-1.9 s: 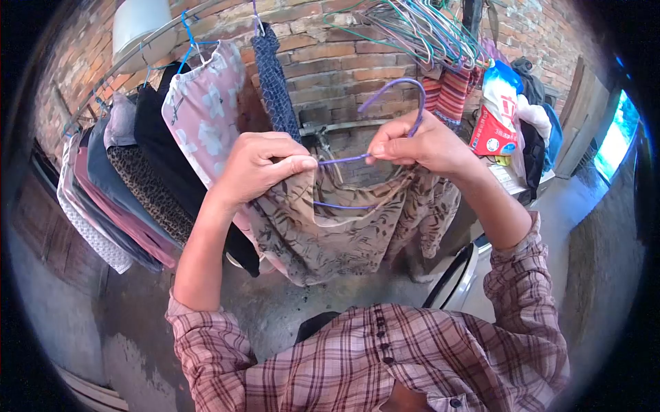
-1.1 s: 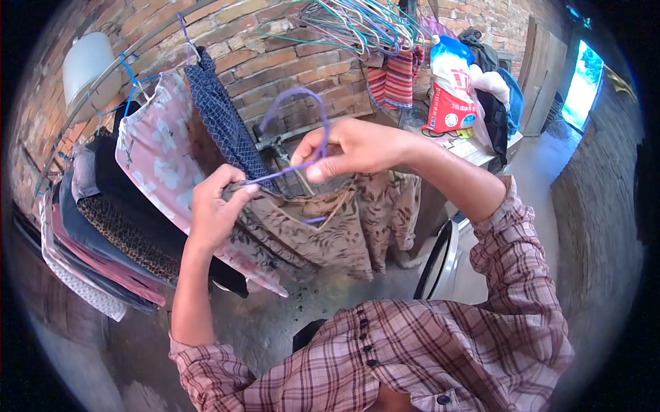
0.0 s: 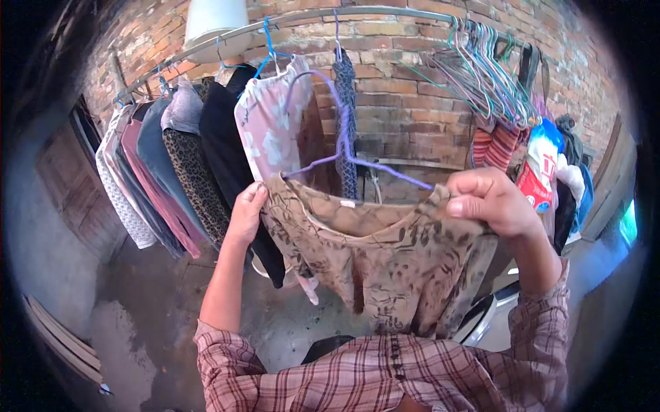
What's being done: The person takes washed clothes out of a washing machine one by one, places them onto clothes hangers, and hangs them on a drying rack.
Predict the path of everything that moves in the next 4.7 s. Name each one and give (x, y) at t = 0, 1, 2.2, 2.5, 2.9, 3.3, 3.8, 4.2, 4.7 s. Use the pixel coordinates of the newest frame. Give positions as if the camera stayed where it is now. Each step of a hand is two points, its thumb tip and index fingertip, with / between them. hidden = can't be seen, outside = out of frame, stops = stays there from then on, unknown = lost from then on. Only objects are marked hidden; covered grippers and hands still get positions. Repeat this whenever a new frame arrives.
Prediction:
tan leaf-print top: (376, 263) (352, 177) (204, 200) (200, 171) (207, 166) (207, 188) stops
purple hanger: (344, 159) (206, 67) (158, 77) (174, 62) (193, 61) hidden hidden hidden hidden
left hand: (264, 186)/(274, 186) (279, 229)/(283, 236) (226, 239)/(230, 234) (237, 247)/(241, 243) (249, 260)/(256, 261) (281, 272)/(286, 272) (387, 311)/(387, 311) (506, 276)/(506, 272) (531, 249)/(528, 242)
right hand: (445, 196)/(453, 206) (340, 73)/(283, 80) (136, 105)/(149, 106) (150, 95)/(163, 96) (169, 97)/(177, 97) (177, 139)/(187, 133) (421, 286)/(422, 282) (462, 394)/(458, 397) outside

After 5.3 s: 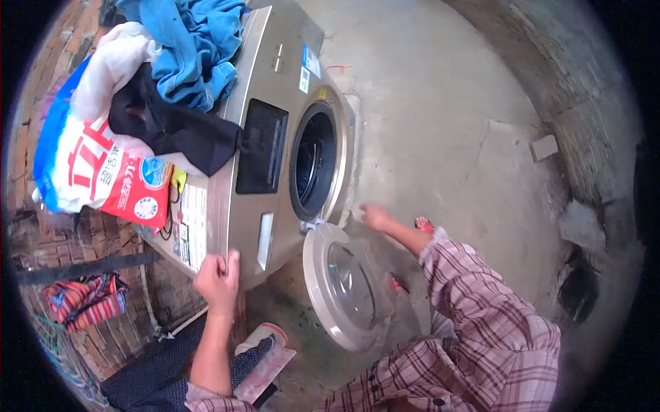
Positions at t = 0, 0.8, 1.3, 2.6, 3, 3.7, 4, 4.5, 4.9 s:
navy lattice-pattern shirt: hidden hidden hidden (381, 373) outside outside outside outside outside
left hand: (233, 253)/(222, 270) (237, 260)/(219, 273) (236, 261)/(219, 274) (365, 332)/(338, 306) outside unknown
right hand: (364, 217)/(361, 209) (295, 165)/(291, 161) (304, 153)/(305, 151) outside unknown

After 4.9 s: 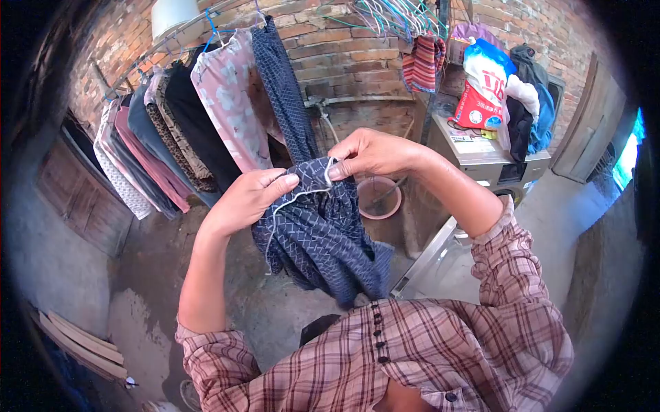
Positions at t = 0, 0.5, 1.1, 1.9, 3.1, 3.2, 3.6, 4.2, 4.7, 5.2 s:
navy lattice-pattern shirt: (320, 232) (322, 226) (350, 223) (354, 242) (324, 219) (317, 218) (295, 203) (304, 223) (308, 214) (319, 221)
left hand: (297, 181)/(295, 189) (290, 182)/(297, 184) (307, 213)/(311, 202) (411, 273)/(406, 258) (249, 185)/(250, 180) (251, 183)/(250, 174) (260, 160)/(268, 154) (268, 169)/(264, 148) (293, 158)/(283, 143) (307, 157)/(297, 143)
right hand: (332, 179)/(322, 182) (331, 176)/(333, 174) (350, 140)/(351, 132) (324, 262)/(312, 252) (427, 146)/(412, 143) (437, 128)/(430, 124) (411, 134)/(412, 132) (332, 243)/(329, 246) (336, 236)/(345, 241) (345, 235)/(347, 242)

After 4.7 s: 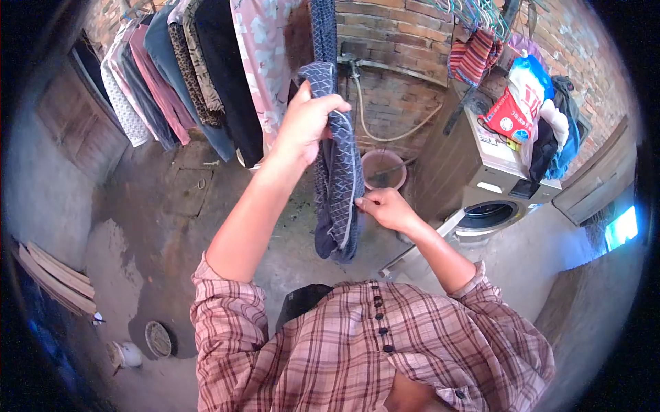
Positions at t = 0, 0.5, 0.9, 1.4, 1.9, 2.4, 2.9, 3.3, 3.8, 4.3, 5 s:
navy lattice-pattern shirt: (338, 170) (346, 182) (379, 206) (399, 245) (347, 199) (311, 173) (311, 171) (349, 169) (318, 149) (304, 105) (318, 93)
left hand: (345, 103)/(335, 85) (361, 106)/(351, 89) (410, 133)/(401, 108) (432, 189)/(429, 157) (264, 139)/(255, 124) (309, 129)/(295, 108) (258, 160)/(243, 165) (302, 178)/(296, 162) (289, 119)/(302, 120) (286, 87)/(294, 86) (293, 77)/(301, 80)
right hand: (358, 201)/(364, 209) (365, 202)/(364, 210) (346, 243)/(337, 241) (344, 257)/(335, 251) (462, 196)/(456, 185) (329, 179)/(335, 161) (291, 102)/(290, 98) (324, 94)/(322, 78) (405, 14)/(405, 12) outside outside

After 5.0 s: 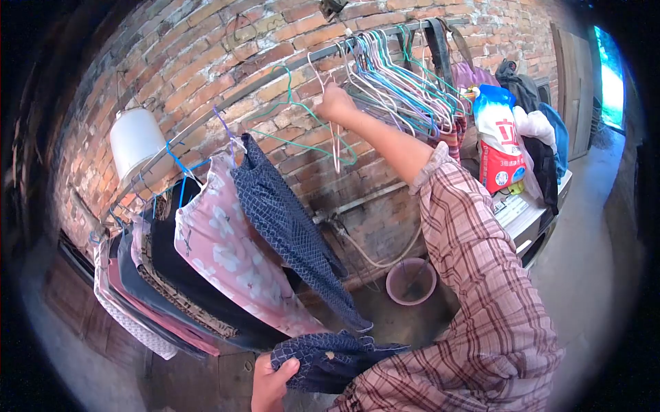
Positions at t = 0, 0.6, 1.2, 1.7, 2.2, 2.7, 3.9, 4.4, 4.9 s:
navy lattice-pattern shirt: (330, 360) (343, 360) (350, 271) (364, 280) (343, 354) (258, 342) outside outside outside
pale pink hanger: (331, 108) (320, 107) (307, 115) (321, 114) (361, 141) (369, 250) (178, 403) outside outside
teal green hanger: (301, 126) (301, 135) (296, 138) (297, 137) (297, 137) (297, 137) hidden hidden hidden
left hand: (297, 362)/(304, 351) (336, 314)/(321, 297) (312, 177)/(300, 181) (323, 213)/(300, 183) (329, 331)/(306, 319) (175, 314)/(184, 306) outside/(155, 397) outside outside
right hand: (318, 106)/(328, 92) (305, 90)/(309, 87) (291, 98)/(296, 101) (305, 99)/(312, 103) (347, 142)/(350, 143) (377, 234)/(383, 241) (185, 402)/(191, 403) outside outside/(210, 411)

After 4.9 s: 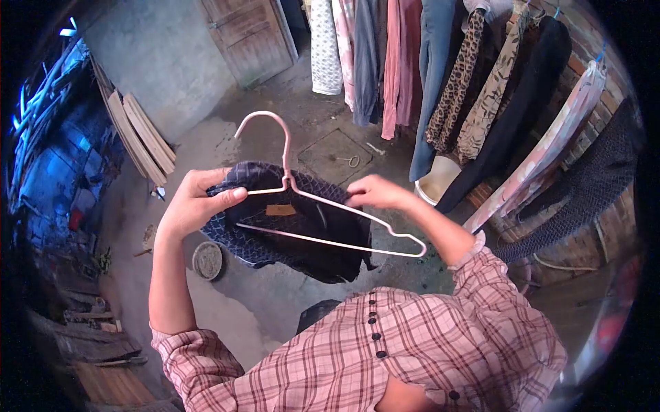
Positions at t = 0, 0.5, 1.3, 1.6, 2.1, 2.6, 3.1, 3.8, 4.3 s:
navy lattice-pattern shirt: (294, 227) (290, 215) (269, 173) (289, 135) (297, 72) (296, 43) (296, 44) (301, 52) (300, 39)
pale pink hanger: (292, 204) (264, 184) (218, 145) (216, 122) (289, 55) (328, 15) (334, 12) (309, 14) outside
left hand: (246, 193)/(250, 180) (225, 187)/(222, 173) (189, 164)/(187, 153) (200, 138)/(198, 129) (262, 60)/(260, 52) (250, 48)/(256, 46) (262, 53)/(260, 53) (266, 72)/(266, 72) (293, 84)/(294, 89)
right hand: (347, 204)/(356, 200) (347, 148)/(359, 144) (357, 143)/(357, 141) (379, 115)/(386, 114) (335, 54)/(333, 45) (340, 20)/(348, 23) (340, 21)/(349, 24) (318, 25)/(322, 26) outside

